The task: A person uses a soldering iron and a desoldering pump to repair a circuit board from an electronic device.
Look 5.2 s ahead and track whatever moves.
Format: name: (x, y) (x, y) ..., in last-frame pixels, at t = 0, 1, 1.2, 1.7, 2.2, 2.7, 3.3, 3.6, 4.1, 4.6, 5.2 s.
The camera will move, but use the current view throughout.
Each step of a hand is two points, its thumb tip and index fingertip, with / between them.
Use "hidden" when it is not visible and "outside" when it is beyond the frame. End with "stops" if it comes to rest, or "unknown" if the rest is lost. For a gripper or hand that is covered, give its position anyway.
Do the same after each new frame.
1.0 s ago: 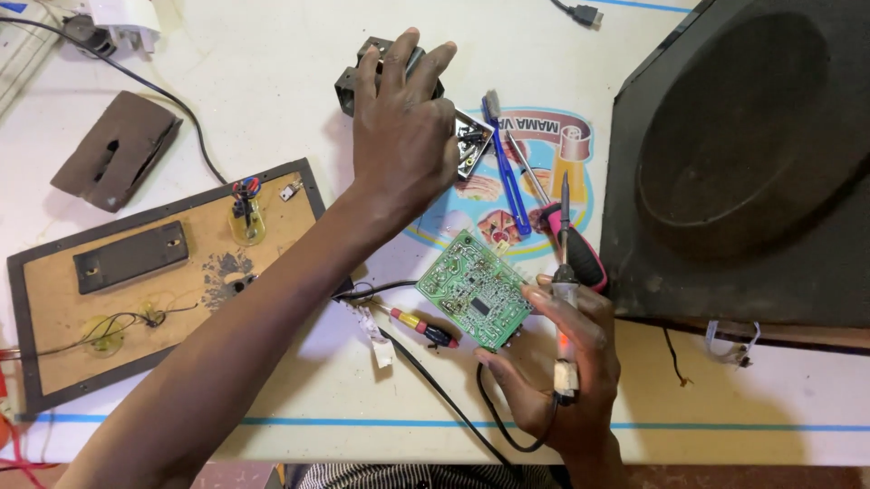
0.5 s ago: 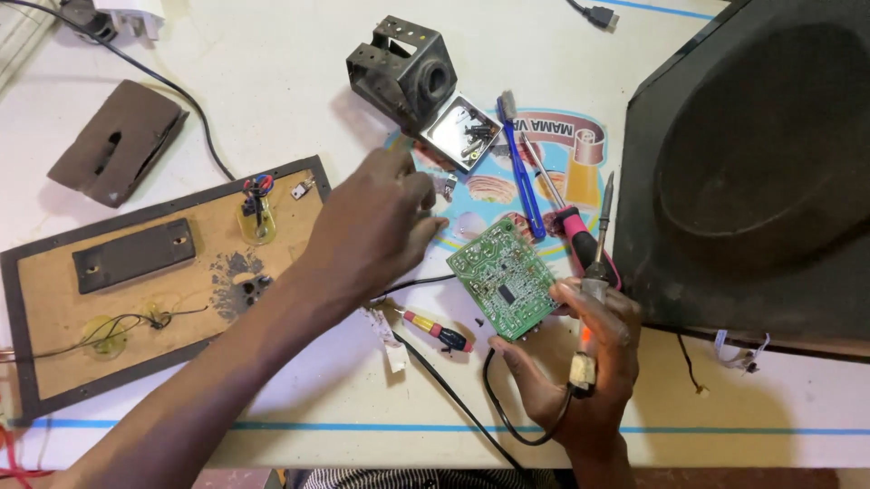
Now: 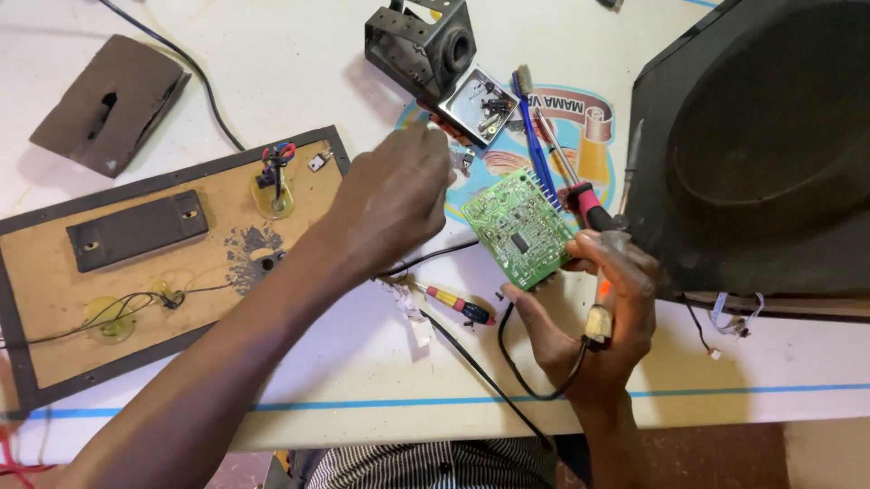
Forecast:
soldering iron: (610, 258) (564, 173) (551, 168) (606, 262) (578, 300) (573, 299) (568, 290) stops
green circuit board: (519, 230) (476, 183) (478, 186) (476, 195) (486, 191) stops
left hand: (440, 172)/(432, 174) (492, 194)/(491, 203) (489, 187)/(483, 206) (464, 183)/(466, 188) (473, 187)/(476, 194) (470, 188)/(471, 196) (474, 191)/(474, 196) stops
right hand: (507, 287)/(584, 242) (505, 199)/(551, 190) (506, 195)/(535, 189) (630, 288)/(625, 246) (594, 313)/(590, 288) (592, 312)/(587, 289) (583, 306)/(588, 287) (581, 306)/(586, 286) (582, 304)/(587, 285) (596, 299)/(597, 285) (596, 301)/(597, 286)

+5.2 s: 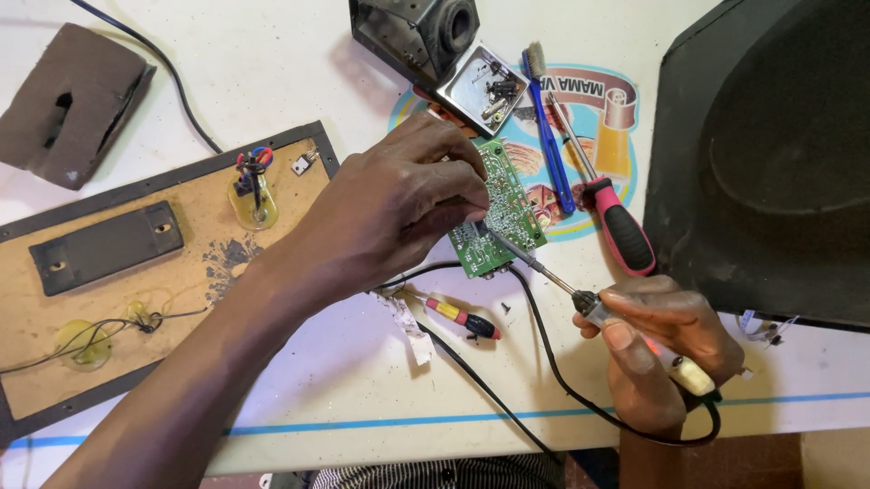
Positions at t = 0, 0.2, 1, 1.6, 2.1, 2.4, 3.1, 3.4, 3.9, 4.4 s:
soldering iron: (591, 307) (590, 306) (576, 295) (583, 308) (583, 303) (586, 303) (582, 301) (587, 310) (580, 303) (621, 305)
left hand: (483, 205)/(482, 211) (484, 205)/(480, 211) (482, 203)/(474, 207) (483, 203)/(476, 209) (487, 208)/(487, 213) (491, 212)/(489, 218) (467, 176)/(470, 175) (460, 155)/(460, 155) (465, 170)/(466, 177) (458, 161)/(448, 179)
right hand: (617, 324)/(618, 305) (613, 324)/(616, 307) (597, 320)/(600, 294) (600, 328)/(601, 304) (603, 324)/(603, 300) (605, 323)/(609, 302) (597, 322)/(601, 301) (602, 331)/(606, 310) (597, 327)/(601, 300) (640, 335)/(646, 305)

